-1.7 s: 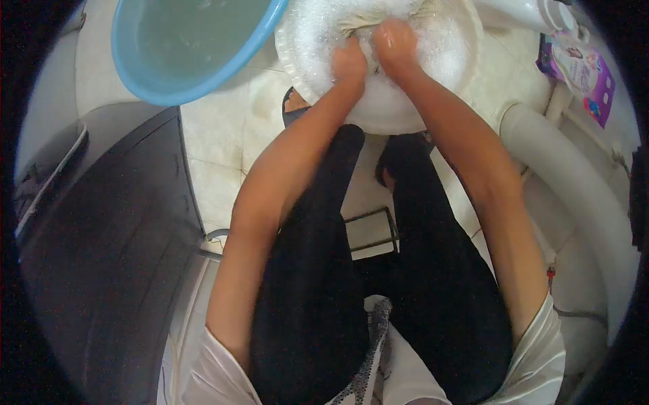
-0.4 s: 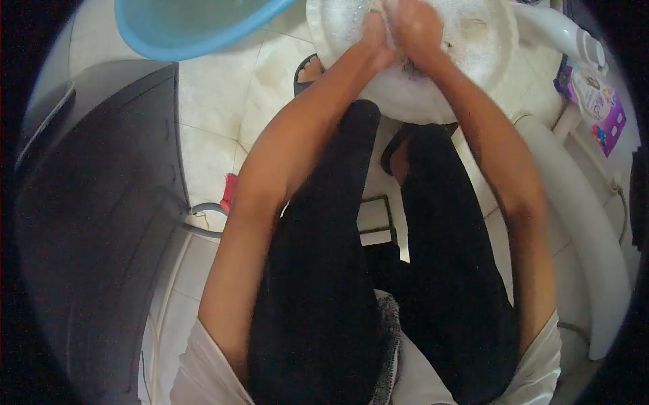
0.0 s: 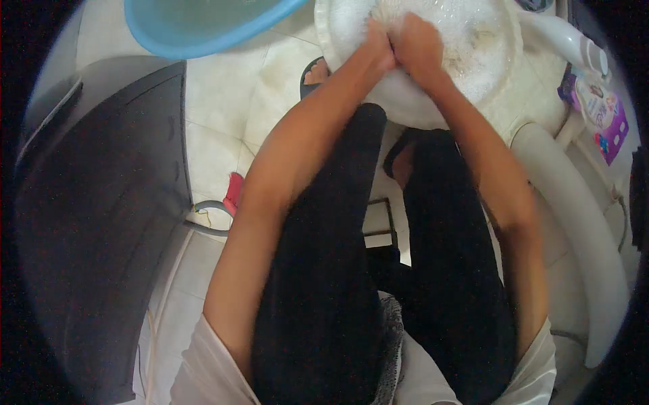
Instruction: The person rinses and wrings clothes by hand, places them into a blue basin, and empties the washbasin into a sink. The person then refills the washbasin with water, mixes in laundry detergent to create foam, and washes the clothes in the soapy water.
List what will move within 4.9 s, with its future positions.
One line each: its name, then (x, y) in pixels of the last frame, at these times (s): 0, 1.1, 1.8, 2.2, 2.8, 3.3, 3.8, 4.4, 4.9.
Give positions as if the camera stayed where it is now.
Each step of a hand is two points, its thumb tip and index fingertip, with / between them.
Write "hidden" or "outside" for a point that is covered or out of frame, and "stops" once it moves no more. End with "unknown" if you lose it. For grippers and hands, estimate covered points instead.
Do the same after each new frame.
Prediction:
cream garment with dark print: (387, 18) (407, 36) (403, 42) (397, 37) (417, 51) (409, 50) (416, 40) (425, 26) (435, 29)
left hand: (386, 2)/(417, 5) (392, 3)/(426, 7) (386, 6)/(412, 10) (383, 4)/(411, 6) outside/(436, 6) (391, 3)/(416, 3) outside outside (406, 4)/outside
right hand: (393, 26)/(404, 28) (410, 11)/outside (396, 10)/(402, 11) (403, 11)/(406, 13) (404, 8)/(406, 5) (403, 4)/outside (376, 19)/(384, 10) outside (452, 20)/outside

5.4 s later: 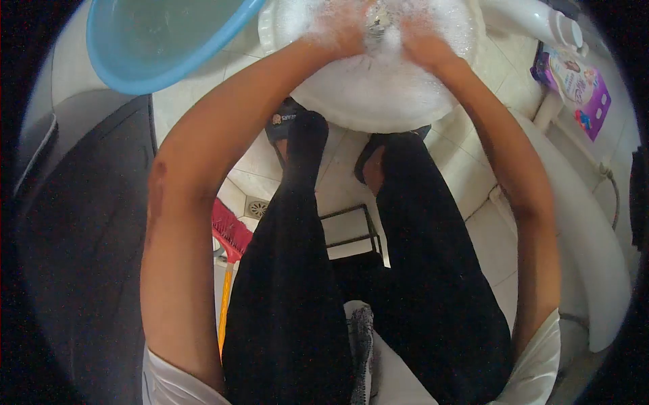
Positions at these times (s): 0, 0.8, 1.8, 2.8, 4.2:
cream garment with dark print: (379, 24) (360, 26) (397, 38) hidden (411, 8)
left hand: (375, 24)/(369, 0) (359, 2)/outside (374, 44)/(372, 22) unknown
right hand: (406, 38)/(399, 15) (396, 16)/(397, 1) (414, 18)/outside unknown

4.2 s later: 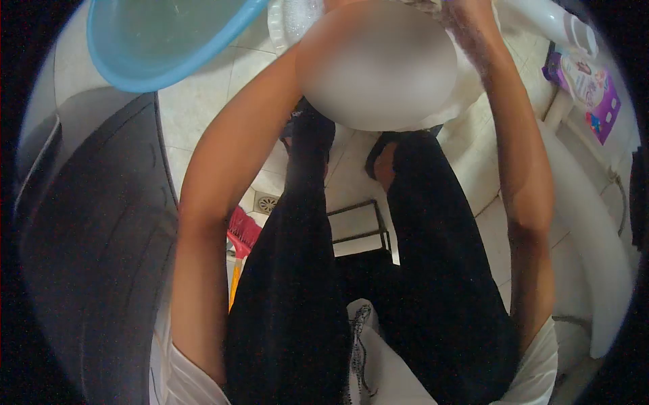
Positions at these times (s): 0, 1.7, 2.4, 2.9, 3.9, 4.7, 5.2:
cream garment with dark print: (428, 7) (369, 31) (366, 30) (368, 39) (376, 38) (377, 42) (381, 48)
left hand: outside outside outside outside outside outside (357, 3)/(385, 2)

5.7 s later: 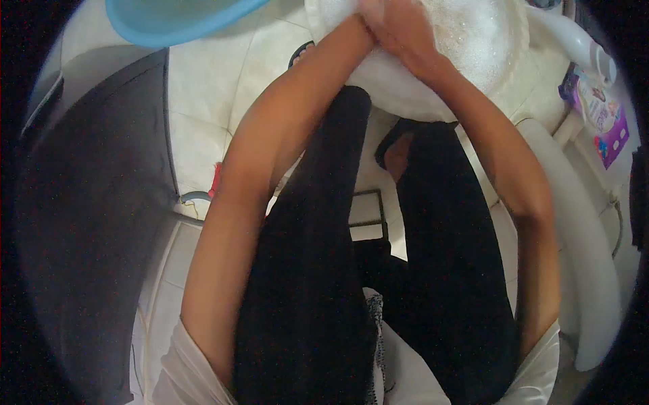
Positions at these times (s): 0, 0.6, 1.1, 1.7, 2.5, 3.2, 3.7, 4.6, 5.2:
cream garment with dark print: (436, 35) (396, 7) (404, 5) (398, 9) (409, 10) (404, 4) outside (390, 6) (438, 12)
right hand: (364, 6)/outside outside outside outside outside outside outside outside outside

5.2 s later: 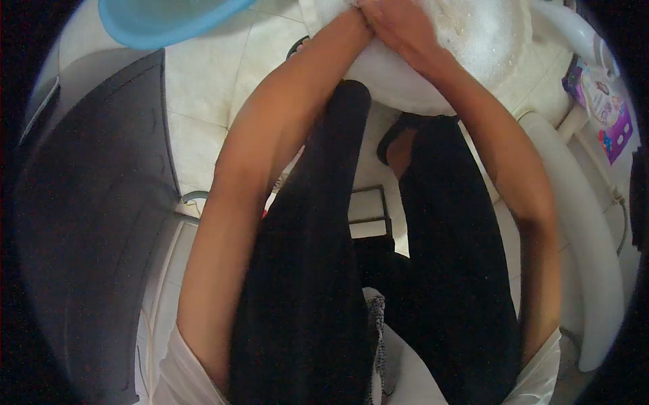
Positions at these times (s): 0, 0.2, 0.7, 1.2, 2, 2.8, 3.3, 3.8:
cream garment with dark print: (442, 30) (403, 27) (438, 25) (388, 8) (436, 7) (437, 5) outside (396, 2)
right hand: (362, 10)/outside outside (360, 4)/outside outside (370, 1)/outside outside outside outside

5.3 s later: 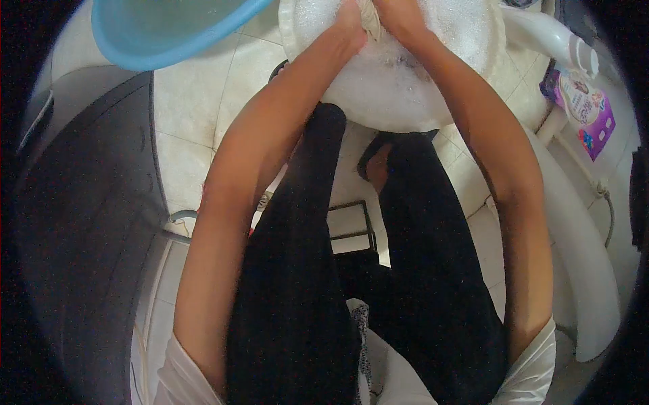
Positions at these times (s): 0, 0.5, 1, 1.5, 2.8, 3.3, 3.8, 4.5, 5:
cream garment with dark print: (370, 20) (379, 53) (415, 25) (375, 22) (373, 26) (383, 65) (386, 65) (388, 57) (378, 31)
right hand: outside (354, 2)/outside (352, 15)/outside outside outside (342, 12)/(353, 8) (362, 7)/outside outside outside

